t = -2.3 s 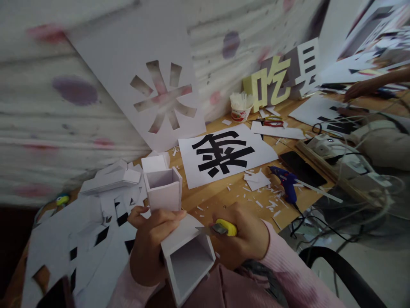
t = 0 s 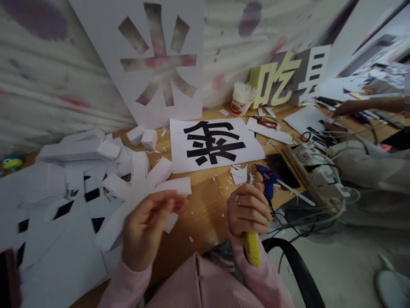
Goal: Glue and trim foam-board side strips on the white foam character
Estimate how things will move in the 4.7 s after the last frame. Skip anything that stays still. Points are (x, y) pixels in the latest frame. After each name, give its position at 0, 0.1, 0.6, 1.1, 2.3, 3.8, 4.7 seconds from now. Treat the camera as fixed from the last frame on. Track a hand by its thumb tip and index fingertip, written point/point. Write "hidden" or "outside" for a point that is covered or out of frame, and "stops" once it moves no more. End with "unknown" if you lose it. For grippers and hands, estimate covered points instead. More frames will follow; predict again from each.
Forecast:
white 3D foam character: (138, 195) (138, 195) (138, 195) (138, 195) (138, 195) (138, 195) (148, 192)
yellow utility knife: (250, 229) (249, 232) (248, 234) (247, 232) (252, 216) (291, 231) (230, 221)
left hand: (176, 203)/(179, 197) (209, 216)/(210, 208) (232, 214)/(225, 223) (216, 205)/(211, 215) (169, 173)/(150, 162) (246, 153)/(243, 142) (154, 219)/(170, 208)
right hand: (256, 181)/(264, 203) (259, 182)/(264, 205) (257, 186)/(269, 206) (254, 185)/(263, 203) (267, 184)/(255, 178) (301, 206)/(297, 219) (217, 215)/(215, 214)

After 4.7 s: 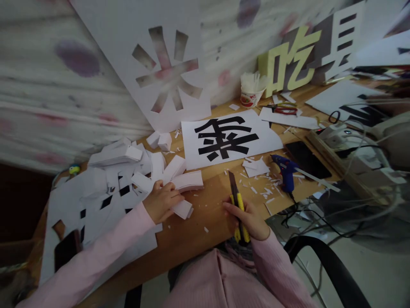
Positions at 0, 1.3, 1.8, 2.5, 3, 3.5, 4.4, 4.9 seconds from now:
white 3D foam character: (163, 185) (145, 217) (160, 213) (167, 190) (170, 192) (172, 192) (177, 196) (178, 191)
yellow utility knife: (238, 210) (211, 185) (209, 187) (205, 199) (207, 198) (206, 194) (218, 188) (215, 205)
left hand: (170, 208)/(183, 199) (181, 182)/(180, 187) (185, 208)/(184, 186) (179, 198)/(166, 186) (183, 201)/(169, 188) (184, 204)/(174, 187) (184, 213)/(177, 195) (190, 208)/(177, 194)
right hand: (224, 203)/(224, 204) (196, 183)/(196, 185) (203, 188)/(197, 186) (202, 203)/(204, 206) (200, 199)/(205, 205) (201, 192)/(202, 198) (218, 188)/(217, 199) (216, 206)/(210, 211)

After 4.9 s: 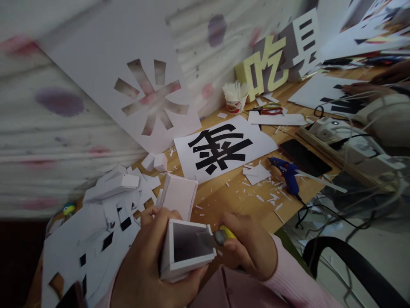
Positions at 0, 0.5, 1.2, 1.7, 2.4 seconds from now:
white 3D foam character: (181, 233) (181, 231) (181, 236) (181, 246) hidden
yellow utility knife: (224, 236) (248, 218) (219, 201) (243, 188) (216, 228)
left hand: (198, 249)/(181, 234) (192, 251)/(181, 237) (191, 261)/(182, 241) (168, 266)/(157, 219) unknown
right hand: (225, 244)/(220, 241) (252, 219)/(242, 228) (192, 219)/(200, 174) (225, 174)/(225, 178) (202, 224)/(210, 233)

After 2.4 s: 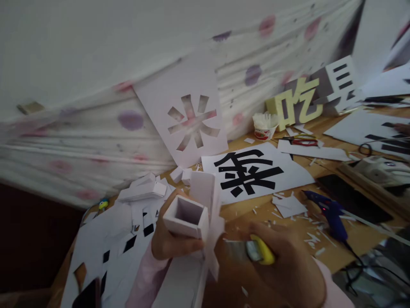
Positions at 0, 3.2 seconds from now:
yellow utility knife: (258, 251) (261, 235)
right hand: (242, 243)/(250, 255) (258, 204)/(256, 217)

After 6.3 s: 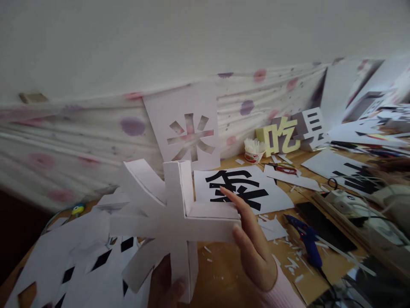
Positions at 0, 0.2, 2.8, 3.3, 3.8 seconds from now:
white 3D foam character: (174, 224) (175, 231) (178, 232) (174, 221) (170, 206)
right hand: (234, 228)/(228, 195) (239, 213)/(227, 197) (216, 227)/(217, 230) unknown

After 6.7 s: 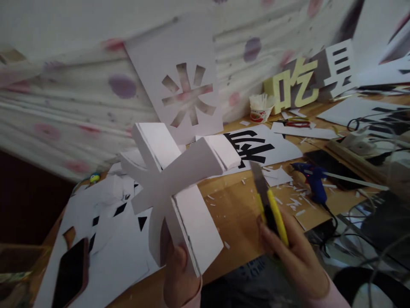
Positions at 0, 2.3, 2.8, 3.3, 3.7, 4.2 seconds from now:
white 3D foam character: (170, 187) (177, 195) (177, 193) (181, 182) (193, 185) (207, 194)
yellow utility knife: hidden (286, 264) (285, 229) (266, 213) (254, 203) (256, 228)
left hand: (169, 243)/(168, 217) (148, 266)/(181, 250) (183, 241)/(193, 220) (198, 223)/(187, 206) (208, 228)/(190, 206) (226, 255)/(204, 217)

